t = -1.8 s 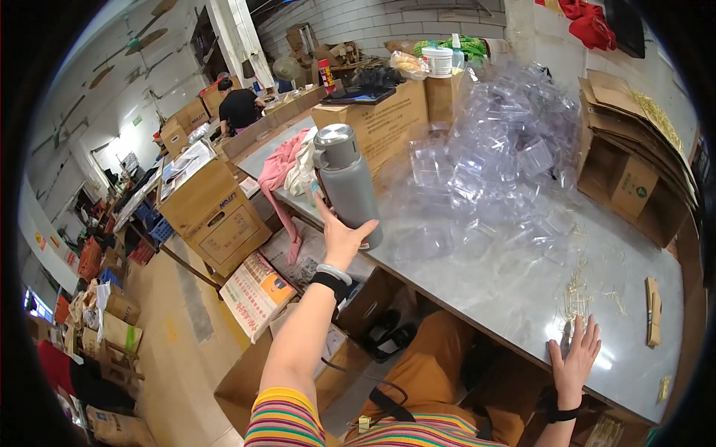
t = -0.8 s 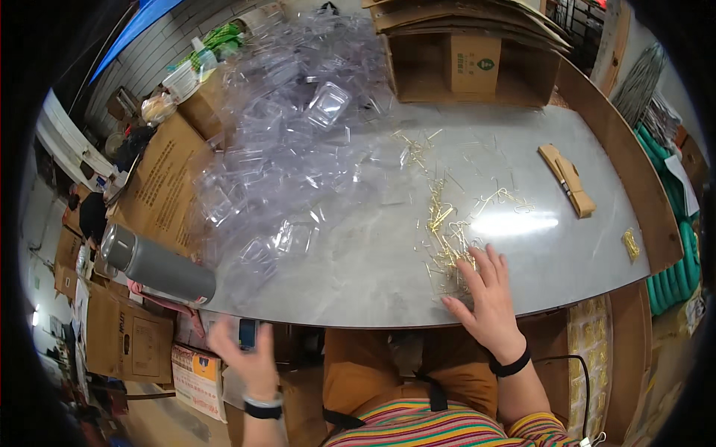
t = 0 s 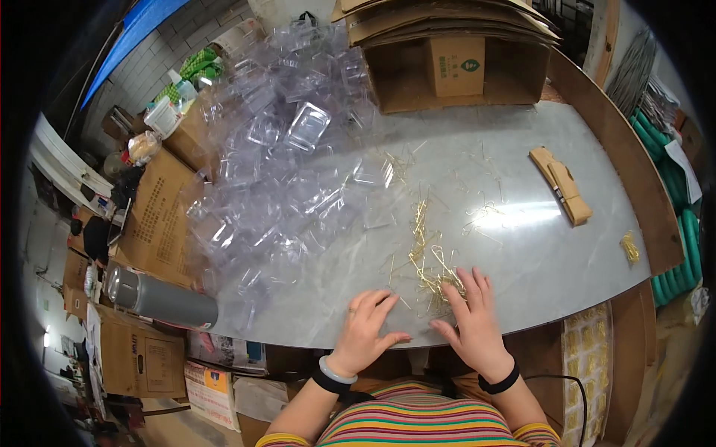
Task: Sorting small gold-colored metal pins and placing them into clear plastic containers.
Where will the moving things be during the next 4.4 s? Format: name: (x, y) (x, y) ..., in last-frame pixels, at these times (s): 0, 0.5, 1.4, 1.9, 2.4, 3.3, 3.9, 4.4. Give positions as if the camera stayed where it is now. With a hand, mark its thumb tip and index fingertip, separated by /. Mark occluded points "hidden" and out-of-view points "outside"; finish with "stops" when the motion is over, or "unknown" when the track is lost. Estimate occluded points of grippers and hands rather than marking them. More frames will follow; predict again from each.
bunch of gold metal pins: (439, 279) (424, 293) (409, 304) (408, 312) (409, 307) (408, 306) (418, 313) (395, 314)
left hand: (406, 337)/(395, 297) (412, 339)/(392, 288) (415, 326)/(401, 284) (414, 326)/(407, 286) (414, 323)/(396, 282) (425, 335)/(396, 280) (417, 336)/(415, 290) (375, 338)/(370, 292)
right hand: (438, 317)/(439, 291) (455, 324)/(454, 294) (425, 264)/(422, 245) (423, 247)/(412, 236) (431, 276)/(420, 267) (451, 275)/(449, 261) (428, 327)/(436, 289) (400, 347)/(424, 288)

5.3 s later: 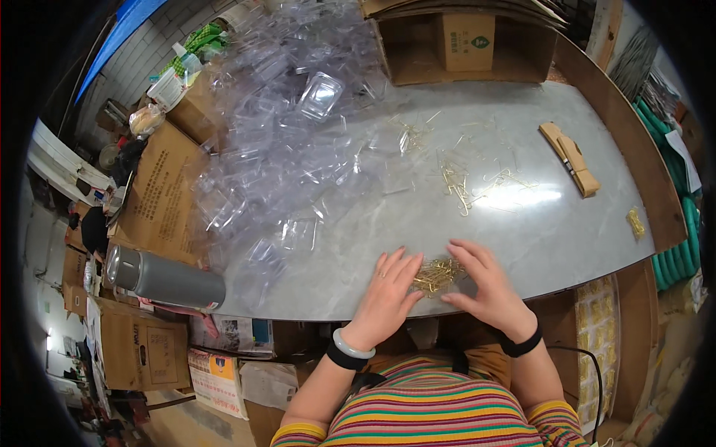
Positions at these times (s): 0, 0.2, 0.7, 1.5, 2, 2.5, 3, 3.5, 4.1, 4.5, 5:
bunch of gold metal pins: (437, 275) (437, 279) (444, 269) (435, 277) (434, 277) (415, 282) (413, 275) (414, 277) (419, 279) (420, 282) (443, 280)
left hand: (419, 295)/(421, 255) (418, 294)/(425, 259) (429, 291)/(425, 258) (428, 293)/(425, 257) (429, 294)/(425, 257) (423, 302)/(408, 243) (409, 295)/(397, 257) (402, 289)/(402, 284) (411, 292)/(408, 259) (404, 283)/(407, 270) (436, 300)/(432, 256)
right hand: (447, 293)/(447, 249) (449, 297)/(449, 255) (454, 317)/(459, 287) (449, 292)/(447, 244) (463, 287)/(464, 268) (425, 296)/(421, 262) (434, 286)/(427, 263) (436, 287)/(428, 265) (445, 290)/(433, 273) (434, 296)/(422, 263) (451, 300)/(462, 255)

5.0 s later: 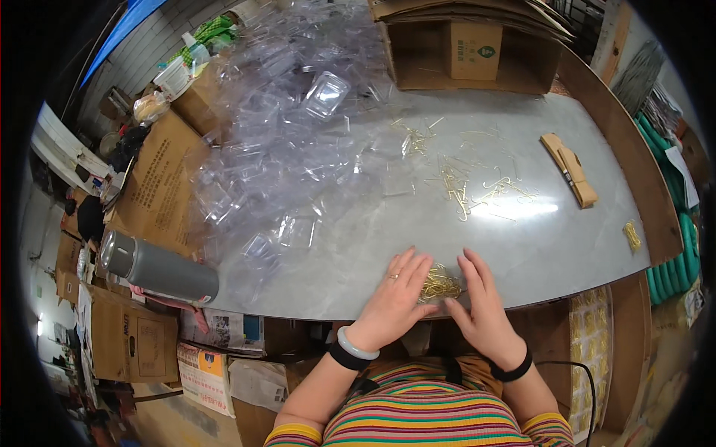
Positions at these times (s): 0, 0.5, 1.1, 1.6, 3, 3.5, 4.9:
bunch of gold metal pins: (440, 284) (429, 285) (428, 282) (396, 274) hidden (423, 268) hidden
left hand: (432, 304)/(430, 259) (420, 300)/(425, 257) (416, 292)/(416, 255) (400, 281)/(404, 249) (591, 116)/(579, 90) (379, 144)/(380, 110) (415, 297)/(418, 255)
right hand: (447, 305)/(460, 260) (432, 307)/(432, 261) (500, 156)/(521, 95) unknown

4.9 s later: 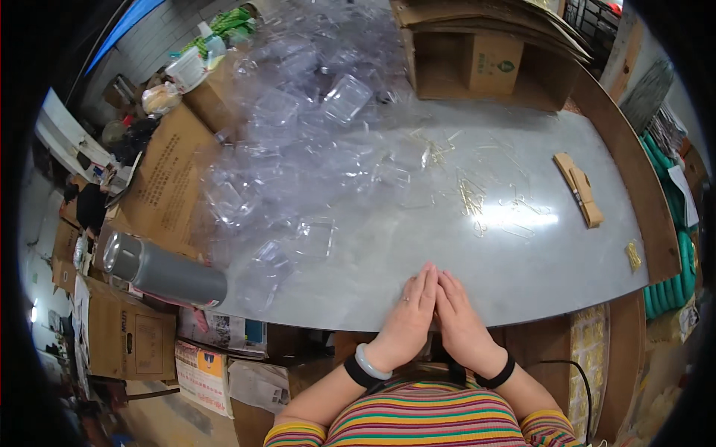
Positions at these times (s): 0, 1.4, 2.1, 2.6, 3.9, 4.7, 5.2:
bunch of gold metal pins: hidden (435, 293) (453, 295) (453, 295) (453, 295) (442, 292) (437, 300)
clear plastic container: (315, 237) (343, 319) (405, 315) (413, 311) (334, 279) (396, 295) (407, 362)
left hand: (426, 309)/(431, 269) (334, 325)/(333, 294) (400, 321)/(389, 282) (405, 324)/(398, 287) (328, 279)/(321, 265) (392, 292)/(388, 270) (391, 360)/(393, 342)
right hand: (440, 314)/(434, 281) (456, 302)/(447, 284) (406, 339)/(405, 324) (422, 327)/(410, 318) (466, 322)/(468, 317) (460, 302)/(461, 276) (461, 310)/(448, 290)

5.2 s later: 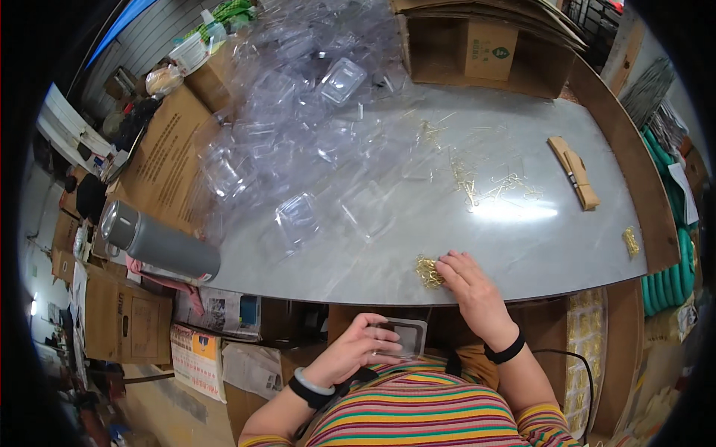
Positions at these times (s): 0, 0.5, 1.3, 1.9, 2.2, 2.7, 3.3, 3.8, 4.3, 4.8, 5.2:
bunch of gold metal pins: (430, 272) (397, 327) (437, 274) (445, 271) (441, 268) (440, 272) (435, 276) (431, 274) stops
clear plastic container: (399, 339) (402, 334) (436, 277) (441, 277) (437, 277) (436, 279) (434, 282) (430, 278) stops
left hand: (383, 336)/(386, 318) (395, 336)/(402, 311) (426, 292)/(412, 250) (429, 300)/(432, 266) (428, 286)/(425, 255) (428, 292)/(424, 259) (431, 294)/(420, 256) (429, 291)/(419, 250) stops
right hand: (455, 285)/(441, 264) (426, 341)/(410, 321) (443, 292)/(441, 260) (458, 283)/(464, 264) (452, 288)/(456, 273) (454, 281)/(457, 266) (459, 285)/(466, 264) (452, 276)/(454, 265) (439, 249)/(432, 244) (451, 271)/(449, 263) (441, 284)/(447, 256)

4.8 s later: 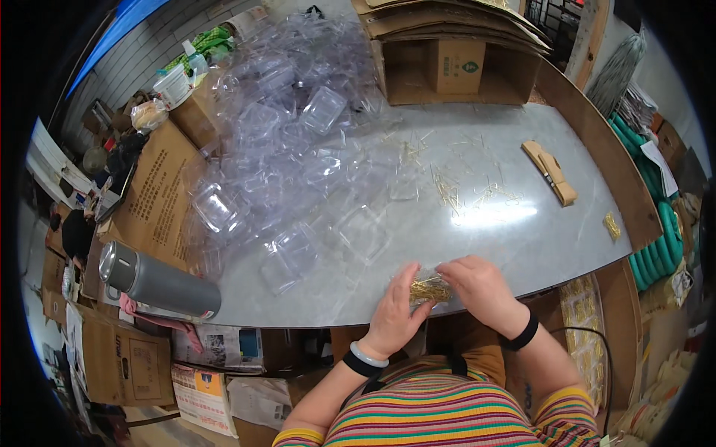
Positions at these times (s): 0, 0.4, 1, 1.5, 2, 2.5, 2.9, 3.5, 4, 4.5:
bunch of gold metal pins: (428, 291) (424, 289) (427, 291) (444, 282) (441, 279) (441, 290) (445, 291) (439, 287) (442, 290) (431, 293)
clear plastic container: (430, 291) (425, 291) (430, 292) (446, 283) (440, 284) (443, 293) (443, 292) (441, 291) (441, 293) (432, 296)
left hand: (429, 303)/(416, 263) (429, 302)/(412, 262) (430, 306)/(417, 267) (430, 308)/(429, 279) (443, 309)/(431, 270) (437, 316)/(431, 272) (437, 318)/(430, 272) (438, 318)/(422, 264) (438, 318)/(434, 274) (436, 318)/(426, 268)
right hand: (447, 281)/(444, 274) (439, 295)/(442, 268) (445, 285)/(442, 259) (463, 295)/(468, 288) (466, 263)/(469, 261) (459, 283)/(462, 274) (441, 302)/(452, 270) (448, 294)/(458, 269) (458, 289)/(462, 286) (441, 304)/(444, 272)

